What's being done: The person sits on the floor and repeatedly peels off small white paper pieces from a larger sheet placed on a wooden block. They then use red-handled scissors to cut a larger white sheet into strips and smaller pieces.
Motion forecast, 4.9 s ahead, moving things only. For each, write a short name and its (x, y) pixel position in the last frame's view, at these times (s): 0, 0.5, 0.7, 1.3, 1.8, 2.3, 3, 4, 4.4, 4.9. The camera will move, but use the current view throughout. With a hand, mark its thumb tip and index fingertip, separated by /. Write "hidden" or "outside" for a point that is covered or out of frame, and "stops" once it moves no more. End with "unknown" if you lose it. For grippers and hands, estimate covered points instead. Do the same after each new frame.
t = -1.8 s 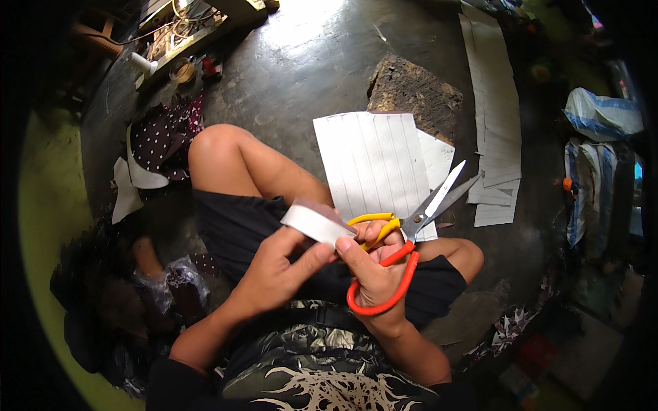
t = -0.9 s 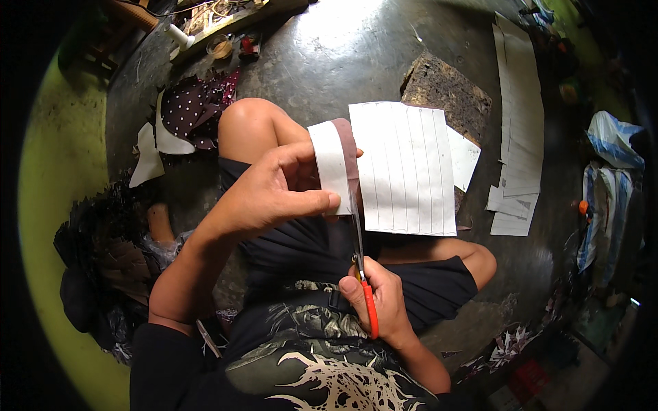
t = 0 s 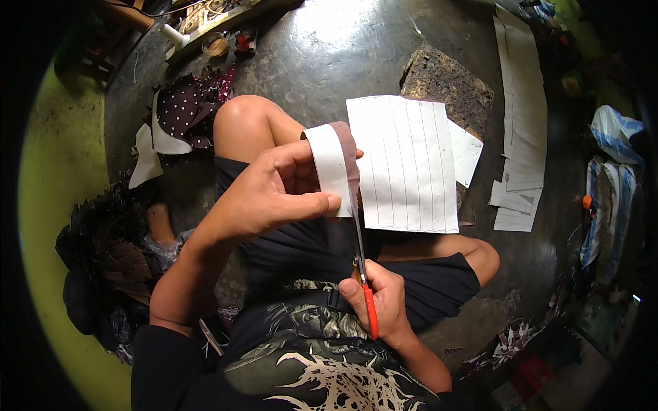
red and yellow handled scissors: (363, 269) (363, 270) (360, 266) (364, 270) (359, 266) (362, 269) (357, 265) (353, 260) (358, 262) (351, 258)
narrow white strip: (329, 161) (327, 160) (329, 164) (336, 176) (335, 179) (337, 186) (335, 191) (333, 183) (339, 199) (332, 202)
brown fabric offcut: (349, 151) (348, 151) (349, 156) (357, 165) (357, 164) (358, 163) (356, 163) (352, 142) (362, 158) (352, 144)
left hand: (341, 207)/(353, 152) (343, 200)/(350, 149) (343, 203)/(350, 158) (347, 223)/(356, 175) (345, 214)/(350, 171) (345, 223)/(354, 180) (342, 209)/(348, 167) (337, 200)/(342, 159) (344, 216)/(349, 172) (336, 191)/(340, 158)
right hand: (330, 284)/(363, 293) (330, 286)/(362, 296) (328, 283)/(354, 288) (330, 282)/(361, 295) (328, 275)/(352, 282) (328, 276)/(350, 288) (326, 275)/(346, 275) (336, 267)/(337, 263) stops

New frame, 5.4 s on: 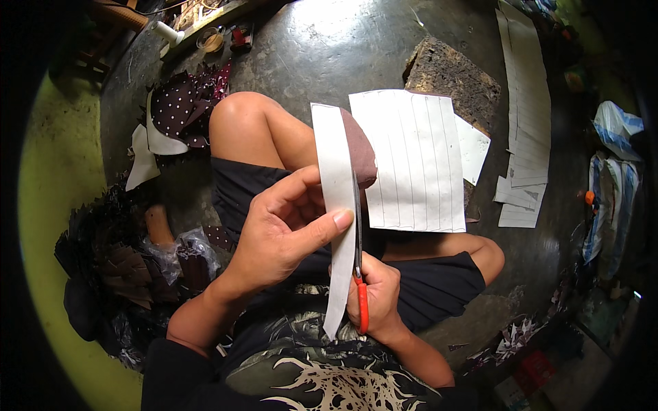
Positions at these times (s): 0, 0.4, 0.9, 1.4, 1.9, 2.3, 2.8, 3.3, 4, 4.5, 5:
red and yellow handled scissors: (359, 261) (354, 256) (355, 260) (351, 251) (351, 249) (349, 250) (353, 250) (377, 257) (410, 247) (448, 266) (483, 360)
narrow white strip: (341, 224) (340, 228) (337, 235) (334, 239) (333, 248) (331, 251) (328, 256) (328, 90) (360, 64) stops
brown fabric offcut: (363, 159) (361, 164) (361, 167) (359, 171) (364, 178) (357, 175) (362, 181) (362, 181) (393, 254) (414, 310) hidden
left hand: (345, 217)/(347, 172) (339, 207)/(342, 164) (335, 217)/(338, 175) (331, 194)/(335, 160) (333, 209)/(338, 171) (330, 213)/(336, 179) (333, 220)/(338, 187) (327, 40)/(320, 35) (348, 181)/(351, 176) (390, 292)/(415, 269) (367, 166)/(351, 139)
right hand: (336, 266)/(341, 272) (332, 265)/(344, 268) (331, 267)/(347, 278) (332, 260)/(343, 263) (330, 258)/(341, 264) (327, 260)/(341, 267) (327, 255)/(342, 272) (353, 260)/(368, 279) (386, 247)/(396, 264) (393, 293)/(413, 284) (488, 354)/(490, 359)

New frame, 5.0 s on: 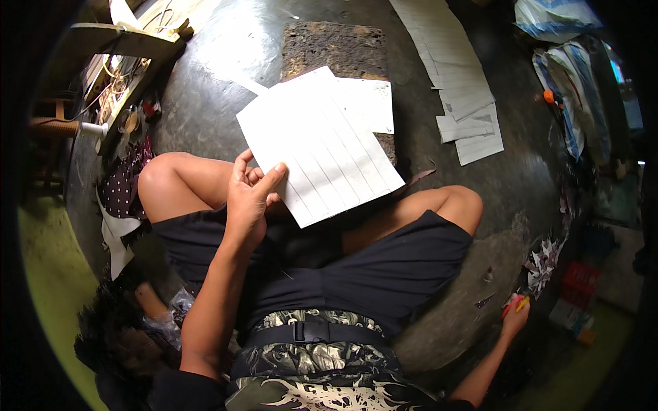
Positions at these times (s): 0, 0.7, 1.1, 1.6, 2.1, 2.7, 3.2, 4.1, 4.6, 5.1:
red and yellow handled scissors: (516, 303) (393, 192) (423, 186) (495, 183) (349, 250) (335, 241) (424, 149) (367, 90) (511, 205) (360, 275)
lined white sheet: (317, 146) (294, 177) (312, 178) (353, 119) (321, 115) (311, 126) (299, 138) (304, 135) (303, 139) (315, 137)
left hand: (279, 169)/(263, 152) (266, 188)/(274, 172) (292, 217)/(295, 186) (315, 152)/(325, 120) (307, 158)/(313, 142) (293, 172)/(295, 151) (273, 173)/(265, 153) (277, 168)/(273, 149) (288, 175)/(293, 173) (306, 189)/(310, 167)
right hand: (518, 295)/(523, 298) (360, 209)/(369, 198) (373, 204)/(395, 198) (446, 179)/(457, 181) (341, 263)/(342, 273) (323, 254)/(336, 274) (393, 158)/(405, 165) (347, 103)/(358, 96) (501, 208)/(512, 213) (348, 302)/(357, 295)

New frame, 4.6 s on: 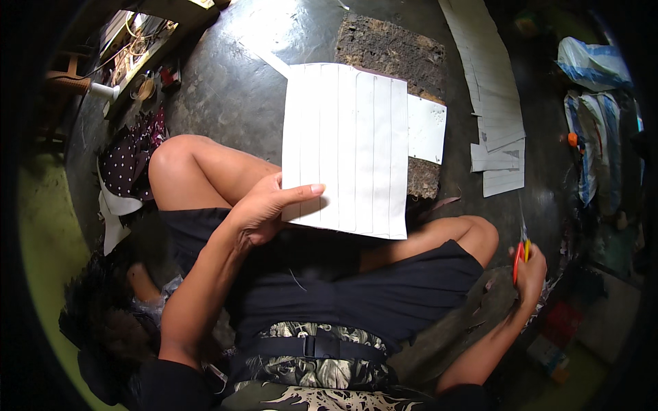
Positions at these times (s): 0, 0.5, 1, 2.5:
red and yellow handled scissors: (523, 247) (377, 299) (358, 283) (351, 274)
lined white sheet: (347, 150) (366, 154) (359, 157) (346, 172)
left hand: (323, 187)/(324, 180) (348, 212)/(350, 183) (343, 219)/(347, 192) (329, 214)/(333, 192)
right hand: (513, 247)/(523, 254) (362, 325)/(370, 317) (337, 290)/(357, 304) (330, 282)/(356, 301)

